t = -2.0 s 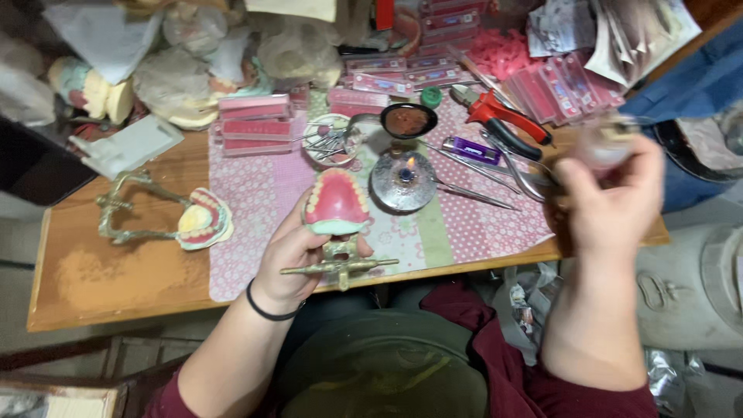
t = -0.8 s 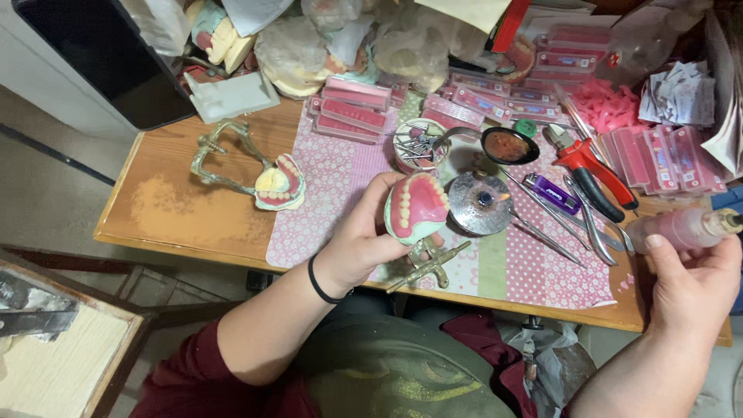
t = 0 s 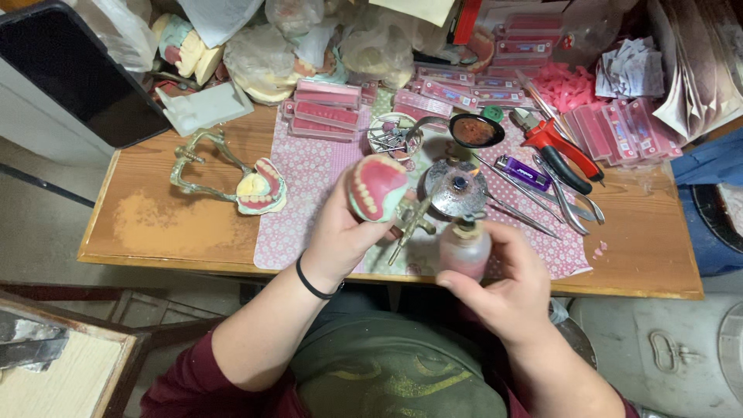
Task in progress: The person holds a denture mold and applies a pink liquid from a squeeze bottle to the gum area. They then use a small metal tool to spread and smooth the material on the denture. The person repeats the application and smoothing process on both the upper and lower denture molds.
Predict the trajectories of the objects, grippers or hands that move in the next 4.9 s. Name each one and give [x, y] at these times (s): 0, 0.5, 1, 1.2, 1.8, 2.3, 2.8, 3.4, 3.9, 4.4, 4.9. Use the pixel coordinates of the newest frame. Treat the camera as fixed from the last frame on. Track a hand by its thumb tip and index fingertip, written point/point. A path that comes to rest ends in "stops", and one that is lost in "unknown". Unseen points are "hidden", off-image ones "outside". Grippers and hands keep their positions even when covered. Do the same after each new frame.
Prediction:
upper denture mold on brass T-shaped mount: [383, 194] [356, 200] [358, 201] [357, 199] [353, 197] [351, 197] [361, 198] [376, 198] [374, 199] [374, 200] [366, 200]
squeeze bottle of pink liquid: [464, 250] [407, 237] [409, 230] [409, 232] [412, 237] [593, 203] [650, 196] [646, 197] [645, 195] [647, 194] [640, 194]
left hand: [397, 215]/[380, 166] [390, 209]/[349, 173] [379, 215]/[349, 178] [381, 212]/[349, 177] [386, 208]/[346, 175] [396, 212]/[348, 173] [397, 224]/[360, 178] [407, 222]/[387, 179] [404, 223]/[379, 181] stops
right hand: [444, 277]/[482, 226] [382, 271]/[417, 215] [386, 251]/[423, 206] [387, 251]/[420, 210] [389, 261]/[421, 219] [556, 215]/[611, 192] [632, 201]/[670, 187] [630, 199]/[660, 180] [636, 197]/[661, 178] [641, 196]/[667, 176] [680, 216]/[681, 213]

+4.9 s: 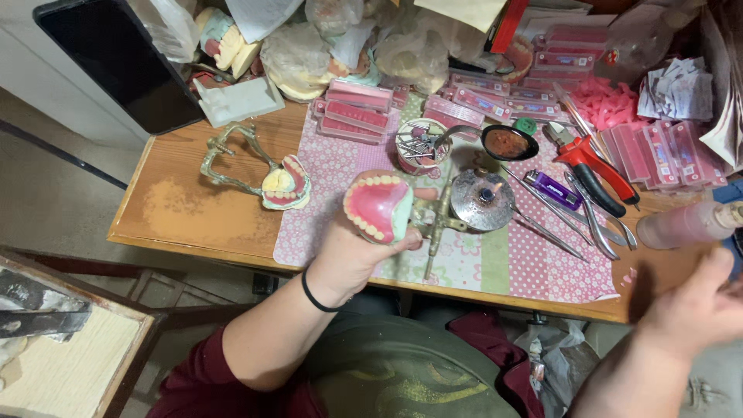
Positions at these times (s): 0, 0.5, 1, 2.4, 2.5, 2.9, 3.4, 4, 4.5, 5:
upper denture mold on brass T-shaped mount: [390, 208] [329, 201] [250, 207] [237, 206] [252, 195] [258, 178] stops
lower denture mold on brass articulator frame: [267, 176] [267, 176] [267, 176] [310, 170] [331, 182] [384, 209] [421, 208] [423, 193] [419, 173] [418, 170]
left hand: [422, 236]/[404, 194] [371, 222]/[345, 178] [306, 229]/[265, 169] [261, 234]/[224, 176] [277, 219]/[245, 164] [275, 204]/[213, 139] [279, 208]/[211, 146] [383, 182]/[414, 155] [388, 163]/[422, 152] [393, 163]/[410, 127]
right hand: [725, 252]/[725, 249] [383, 307]/[412, 226] [298, 329]/[305, 221] [316, 216]/[340, 146] [332, 230]/[367, 164] [384, 247]/[432, 192] [406, 268]/[456, 192] [411, 270]/[465, 184] outside [657, 225]/[724, 234]

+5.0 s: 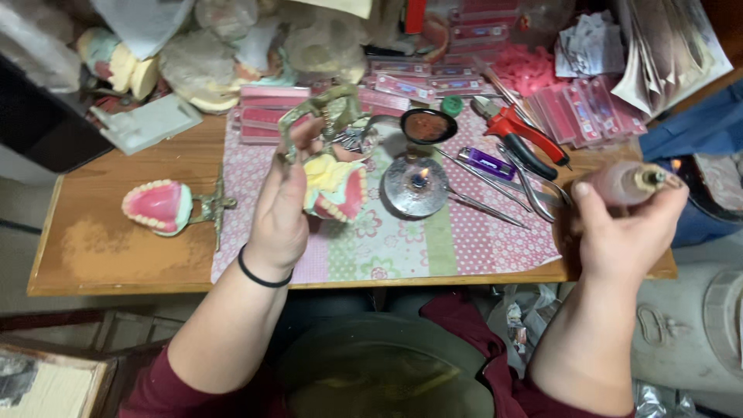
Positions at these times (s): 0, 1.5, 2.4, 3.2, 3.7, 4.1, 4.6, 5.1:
lower denture mold on brass articulator frame: [329, 170] [315, 175] [319, 180] [313, 180] [311, 184] [309, 179] [337, 196] [351, 203]
squeeze bottle of pink liquid: [620, 185] [392, 241] [396, 225] [402, 226] [380, 230] [414, 230] [611, 186] [627, 182]
left hand: [299, 167]/[317, 125] [286, 160]/[313, 132] [282, 163]/[310, 139] [276, 164]/[305, 132] [293, 172]/[308, 124] [285, 171]/[306, 125] [321, 200]/[326, 162] [332, 190]/[338, 174]
right hand: [582, 184]/[641, 183] [373, 265]/[391, 221] [374, 242]/[402, 201] [378, 246]/[409, 201] [358, 252]/[384, 207] [393, 249]/[427, 201] [584, 196]/[628, 173] [608, 191]/[634, 170]

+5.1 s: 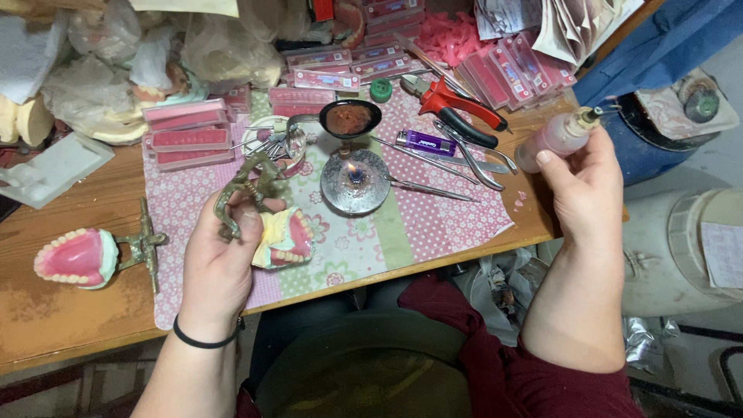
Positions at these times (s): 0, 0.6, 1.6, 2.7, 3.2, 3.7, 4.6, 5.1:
thin metal wax tool: [432, 160] [419, 156] [454, 209] [388, 247] [402, 238] [469, 66] [470, 60] [415, 230]
right hand: [538, 151]/[559, 125] [446, 174]/[447, 164] [429, 221]/[423, 214] [318, 240]/[330, 240] [329, 239]/[343, 233] [385, 91]/[397, 96] [405, 80]/[411, 100] [346, 232]/[352, 222]

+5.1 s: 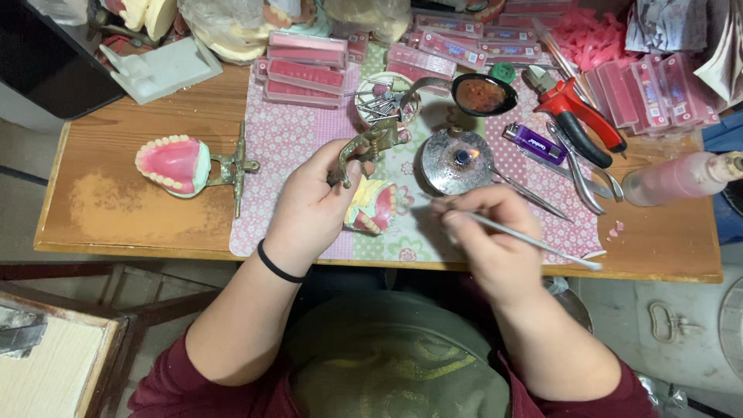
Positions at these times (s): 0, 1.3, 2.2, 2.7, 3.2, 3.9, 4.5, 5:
lower denture mold on brass articulator frame: [369, 188] [367, 190] [367, 191] [367, 190] [367, 190] [352, 188] stops
thin metal wax tool: [511, 232] [480, 237] [482, 233] [483, 233] [486, 232] [489, 230] [479, 232] [482, 229]
left hand: [355, 163]/[368, 146] [354, 164]/[369, 146] [354, 162]/[369, 144] [353, 164]/[368, 145] [352, 161]/[369, 144] [344, 172]/[341, 140] [346, 175]/[345, 146] [344, 172]/[347, 148]
right hand: [446, 214]/[456, 206] [417, 225]/[434, 224] [419, 223]/[436, 223] [417, 226]/[436, 225] [415, 227]/[434, 226] [419, 223]/[439, 223] stops

